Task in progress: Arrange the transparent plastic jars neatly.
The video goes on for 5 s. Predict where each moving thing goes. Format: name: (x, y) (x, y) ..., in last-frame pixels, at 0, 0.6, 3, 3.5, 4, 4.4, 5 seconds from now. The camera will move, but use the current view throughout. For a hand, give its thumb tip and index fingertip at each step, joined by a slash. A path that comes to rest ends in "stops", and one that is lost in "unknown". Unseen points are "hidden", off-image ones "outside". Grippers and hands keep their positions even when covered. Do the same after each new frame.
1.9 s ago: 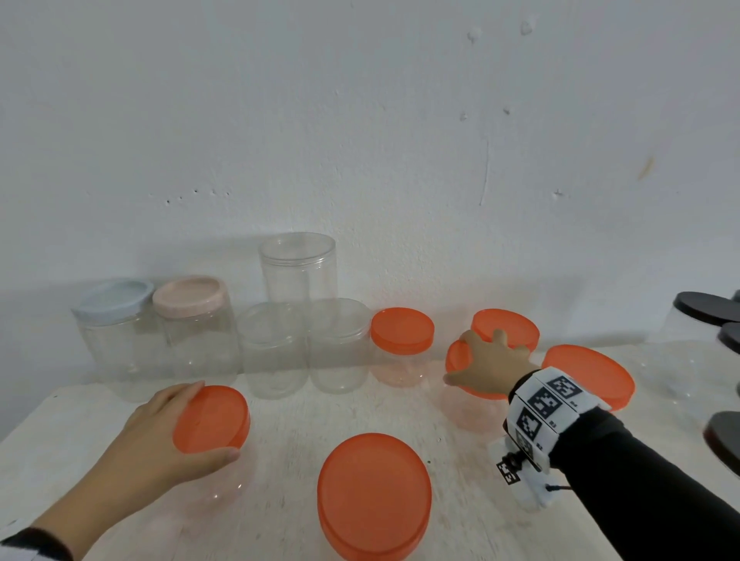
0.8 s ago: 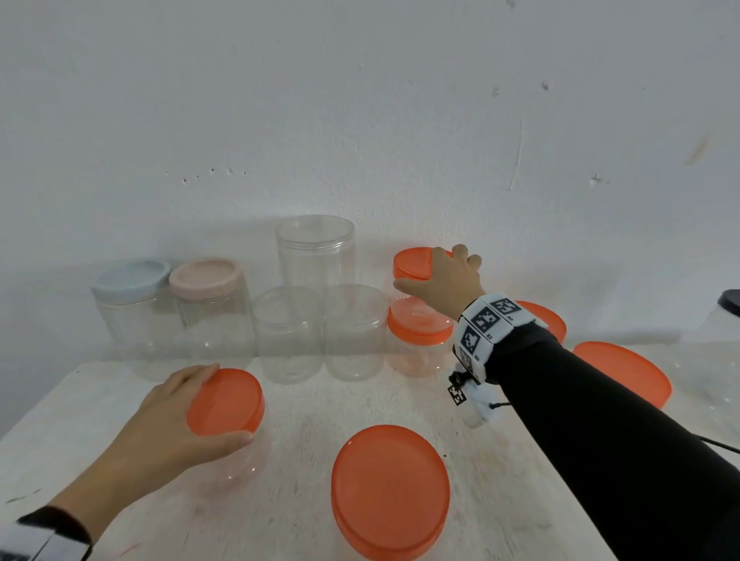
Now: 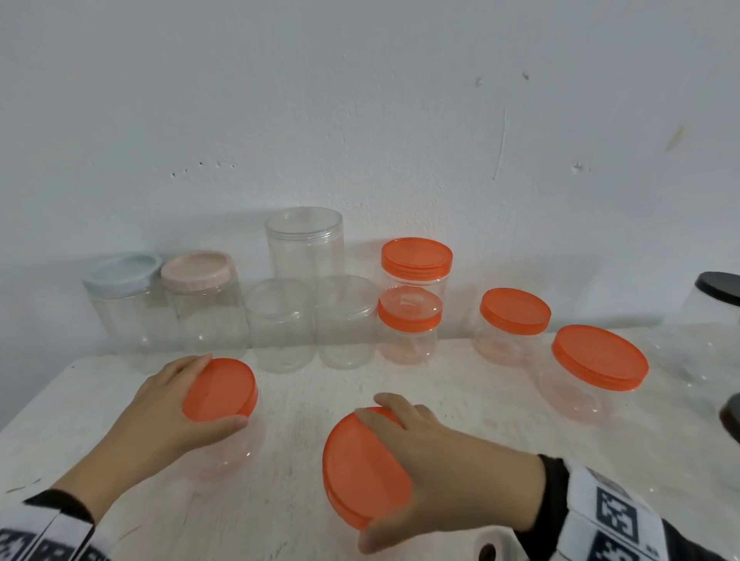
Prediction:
clear jar with orange lid: (221, 416) (223, 418) hidden (396, 367) (542, 267) (521, 272) (575, 276)
wide clear jar with orange lid: (372, 486) (461, 388) (462, 375) (462, 375) (462, 375) (462, 375) (468, 372)
right hand: (359, 549)/(351, 405) (435, 397)/(460, 331) (586, 346)/(591, 311) outside/(728, 397) outside outside/(722, 408) outside/(715, 388)

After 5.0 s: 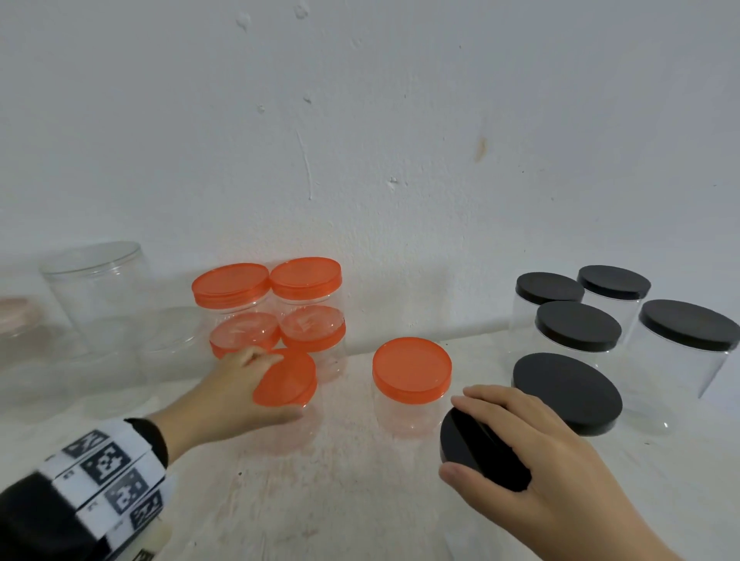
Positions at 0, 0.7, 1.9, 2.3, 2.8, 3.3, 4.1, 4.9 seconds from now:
wide clear jar with orange lid: (283, 398) (382, 309) (412, 322) (388, 287) (380, 286) stops
wide clear jar with orange lid: (410, 387) (410, 387) (411, 376) (385, 336) (381, 332) (377, 333) (374, 315) (374, 315)
tall clear jar with black lid: (480, 497) (492, 512) (496, 502) (492, 478) (494, 480) (506, 490) (488, 500) (411, 367)
tall clear jar with black lid: (560, 411) (560, 411) (560, 411) (560, 411) (560, 411) (560, 411) (550, 440) (454, 320)
left hand: (304, 412)/(285, 350) (410, 335)/(369, 257) (430, 389)/(420, 361) (416, 337)/(373, 314) (400, 334)/(368, 348) (397, 337)/(387, 345) (498, 485)/(487, 367) (435, 353)/(420, 312)
right hand: (449, 487)/(429, 397) (457, 495)/(429, 388) (455, 507)/(436, 388) (449, 503)/(433, 398) (447, 487)/(439, 410) (455, 512)/(438, 382) (528, 413)/(534, 351) (437, 297)/(465, 272)

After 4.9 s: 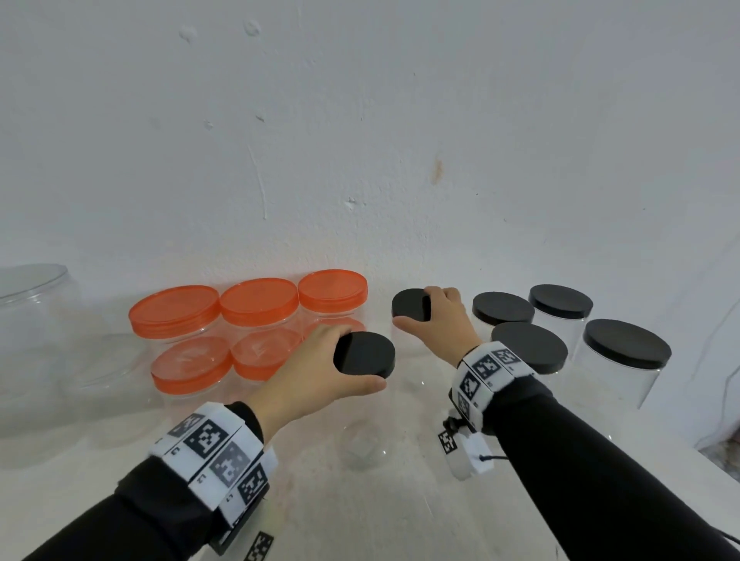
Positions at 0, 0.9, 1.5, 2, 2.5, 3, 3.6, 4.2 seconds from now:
tall clear jar with black lid: (413, 341) (384, 322) (391, 320) (389, 318) (395, 295) stops
tall clear jar with black lid: (528, 356) (528, 356) (528, 356) (528, 356) (528, 356) (507, 385) (408, 357) (410, 355)
tall clear jar with black lid: (496, 324) (496, 324) (496, 324) (496, 324) (496, 324) (496, 324) (496, 324) (494, 346)
left hand: (391, 382)/(375, 338) (389, 386)/(365, 328) (392, 388)/(368, 327) (386, 385)/(360, 325) (393, 386)/(368, 329) (394, 379)/(366, 326) stops
right hand: (395, 319)/(423, 292) (381, 318)/(390, 292) (384, 319)/(394, 289) (385, 316)/(389, 289) (428, 302)/(438, 270) (482, 359)/(504, 312) (399, 334)/(408, 301) (472, 320)/(485, 300)

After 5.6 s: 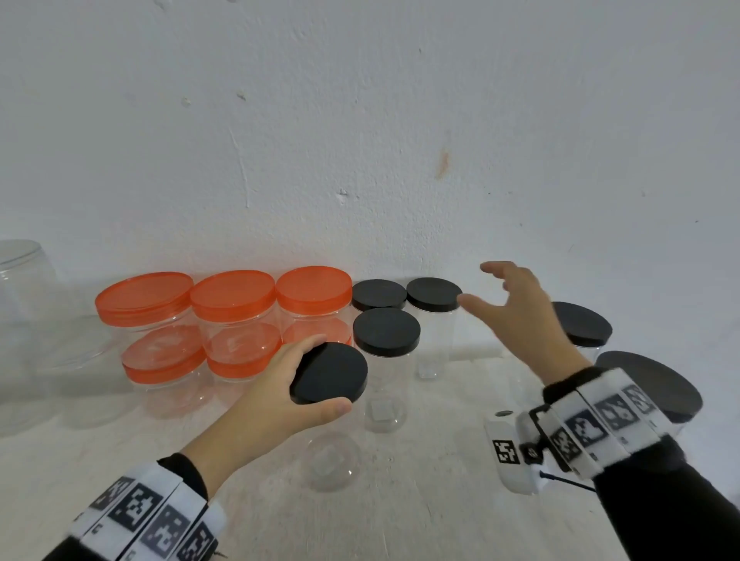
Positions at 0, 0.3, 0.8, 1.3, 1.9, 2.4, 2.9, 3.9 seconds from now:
tall clear jar with black lid: (330, 418) (330, 420) (331, 422) (332, 419) (332, 414) (334, 419) (460, 390) (459, 364)
tall clear jar with black lid: (651, 397) (617, 425) (554, 421) (488, 324) (474, 319) (488, 311) stops
tall clear jar with black lid: (578, 337) (578, 337) (578, 337) (578, 337) (578, 337) (578, 337) (657, 358) (645, 337)
left hand: (357, 406)/(330, 330) (348, 406)/(329, 333) (350, 405)/(330, 333) (351, 405)/(331, 332) (353, 405)/(333, 335) (367, 411)/(341, 332) (512, 363)/(461, 306) (494, 340)/(443, 322)
right hand: (465, 295)/(484, 262) (589, 368)/(607, 336) (541, 401)/(558, 355) (470, 304)/(494, 281) (467, 308)/(484, 281) (492, 310)/(501, 263) (544, 336)/(562, 307) (503, 337)/(508, 303)

